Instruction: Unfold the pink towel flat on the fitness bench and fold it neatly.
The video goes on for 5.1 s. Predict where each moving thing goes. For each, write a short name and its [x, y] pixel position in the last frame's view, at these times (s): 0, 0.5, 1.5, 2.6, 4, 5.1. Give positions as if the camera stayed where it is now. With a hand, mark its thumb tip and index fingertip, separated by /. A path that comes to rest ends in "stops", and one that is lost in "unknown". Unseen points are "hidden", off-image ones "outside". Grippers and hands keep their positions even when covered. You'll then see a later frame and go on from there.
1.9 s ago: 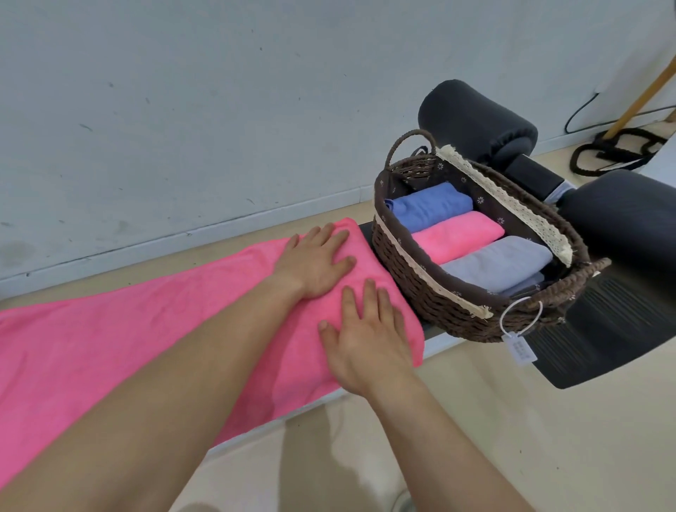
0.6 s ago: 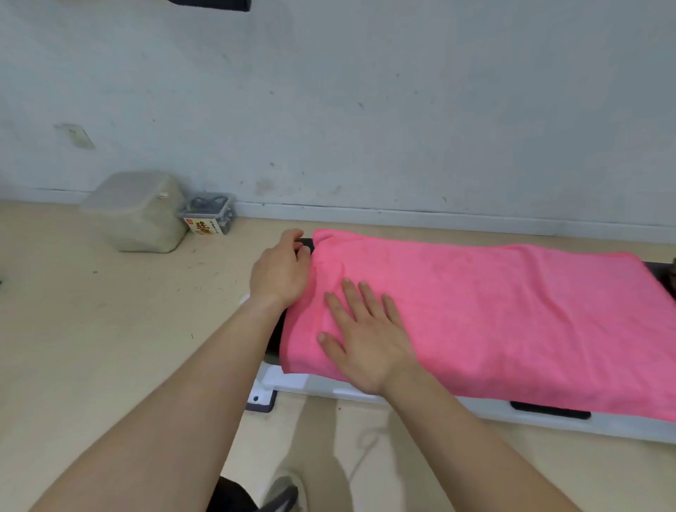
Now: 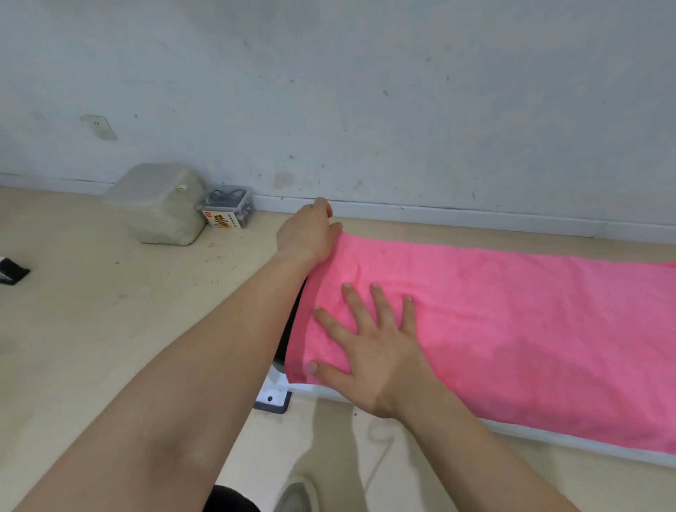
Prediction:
pink towel: [507, 333] [547, 364] [543, 371] [503, 334] [593, 364] [609, 413]
left hand: [338, 223]/[328, 215] [290, 325]/[274, 326] [302, 317]/[310, 321] [304, 200]/[298, 211] [672, 245]/[673, 248] [665, 384]/outside
right hand: [314, 358]/[319, 300] [325, 365]/[327, 324] [329, 357]/[339, 376] [283, 345]/[299, 367] outside [668, 386]/[650, 399]

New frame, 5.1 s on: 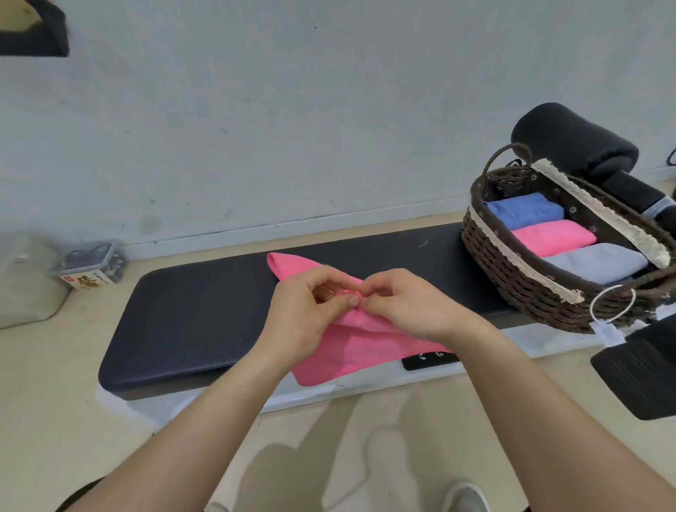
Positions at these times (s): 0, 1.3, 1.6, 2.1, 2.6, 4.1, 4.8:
pink towel: [349, 333] [359, 326] [362, 330] [355, 327] [285, 343] [279, 295] [281, 304]
left hand: [357, 301]/[360, 288] [367, 270]/[368, 266] [381, 282]/[374, 270] [282, 293]/[289, 293] [158, 255]/[175, 271] [196, 313]/[197, 307] [174, 331]/[195, 339]
right hand: [362, 302]/[356, 314] [375, 270]/[374, 278] [372, 295]/[381, 291] [420, 285]/[427, 287] [390, 260]/[393, 263] [368, 289]/[361, 287] [384, 314]/[366, 316]

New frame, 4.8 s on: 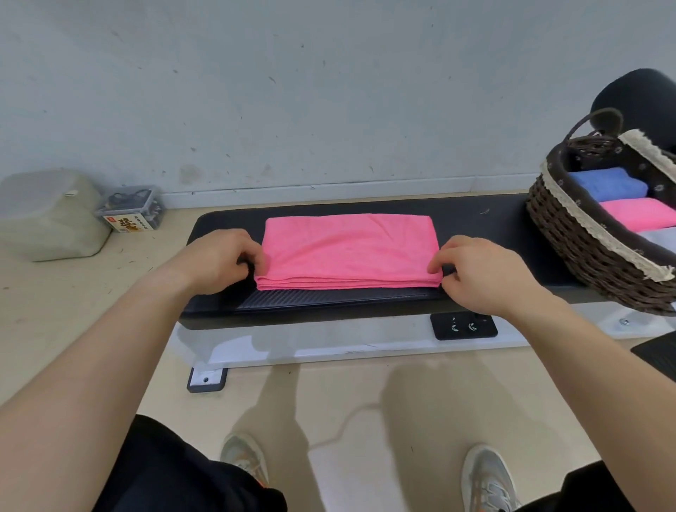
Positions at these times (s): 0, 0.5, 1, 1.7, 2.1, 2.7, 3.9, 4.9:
pink towel: [350, 251] [354, 251] [354, 251] [340, 256] [325, 250] [362, 258] [364, 264] [355, 280]
left hand: [239, 268]/[261, 277] [338, 227]/[335, 209] [333, 255]/[314, 218] [279, 246]/[257, 259] [273, 220]/[264, 213] [365, 208]/[360, 194] [357, 239]/[356, 220] [354, 239]/[358, 231]
right hand: [450, 273]/[429, 274] [364, 236]/[372, 208] [388, 249]/[404, 218] [345, 277]/[339, 245] [327, 278]/[325, 248] [404, 267]/[404, 240] [375, 263]/[382, 229] [373, 248]/[368, 224]

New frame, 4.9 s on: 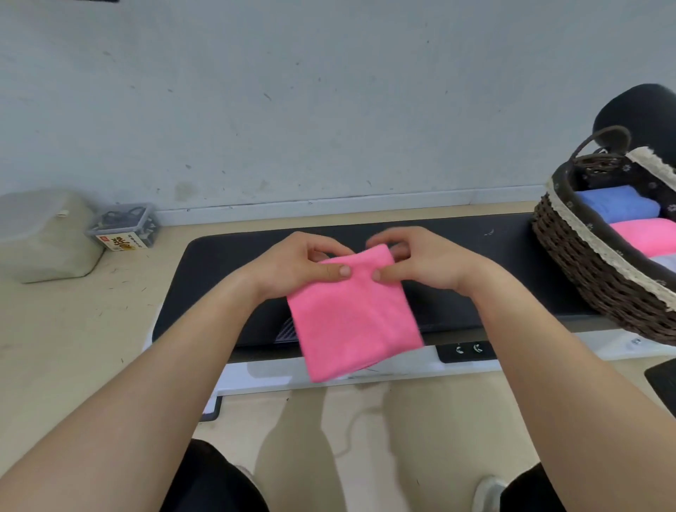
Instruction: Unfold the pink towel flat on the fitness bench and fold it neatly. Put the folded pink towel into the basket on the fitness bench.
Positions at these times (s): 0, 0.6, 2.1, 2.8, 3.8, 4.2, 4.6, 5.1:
pink towel: [354, 314] [349, 290] [335, 311] [356, 310] [369, 322] [545, 250] outside [644, 195]
left hand: [352, 270]/[356, 260] [306, 258]/[309, 252] [324, 327]/[312, 317] [343, 265]/[341, 264] [367, 316]/[349, 289] [557, 234]/[504, 207] outside/[657, 128] [616, 183]/[615, 175]
right hand: [372, 278]/[367, 251] [381, 261]/[378, 248] [346, 309]/[343, 274] [373, 294]/[371, 279] [381, 316]/[394, 307] [578, 256]/[583, 230] outside outside

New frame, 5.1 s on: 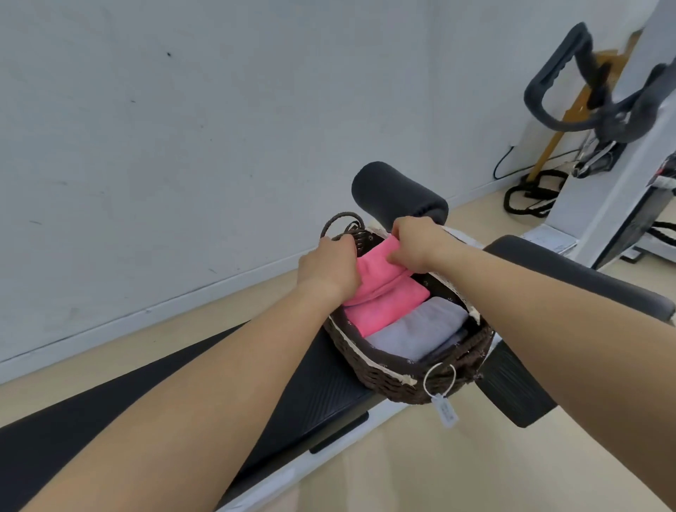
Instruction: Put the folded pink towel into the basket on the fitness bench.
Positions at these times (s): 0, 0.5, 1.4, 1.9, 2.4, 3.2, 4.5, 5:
left hand: [349, 268]/[349, 258] [349, 268]/[346, 271] [303, 303]/[296, 286] outside/[56, 447] [58, 419]/[60, 382] unknown
right hand: [394, 254]/[401, 245] [386, 259]/[378, 259] [374, 269]/[371, 268] [182, 445]/[186, 374] [136, 399]/[149, 352] unknown

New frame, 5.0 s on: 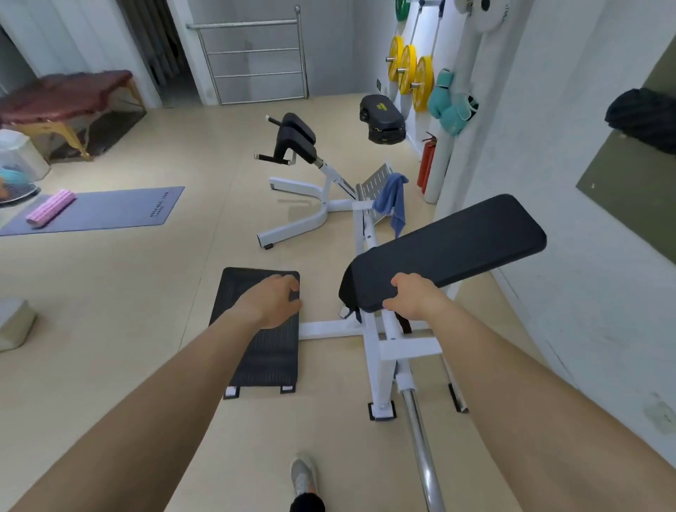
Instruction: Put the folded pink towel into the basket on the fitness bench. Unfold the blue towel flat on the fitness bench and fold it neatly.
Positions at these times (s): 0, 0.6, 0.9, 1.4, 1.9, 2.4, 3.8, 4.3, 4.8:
blue towel: [392, 200] [392, 200] [392, 200] [392, 200] [391, 197] [378, 172] [441, 410] hidden hidden
left hand: [300, 300]/[296, 286] [312, 199]/[312, 194] [335, 184]/[335, 182] [384, 182]/[380, 177] [390, 178]/[389, 178] [378, 152]/[376, 150] [493, 433]/[509, 436] unknown
right hand: [385, 302]/[396, 287] [369, 205]/[379, 200] [381, 188]/[388, 188] [400, 180]/[404, 169] [406, 175]/[402, 176] [401, 156]/[400, 157] [507, 457]/[506, 465] unknown

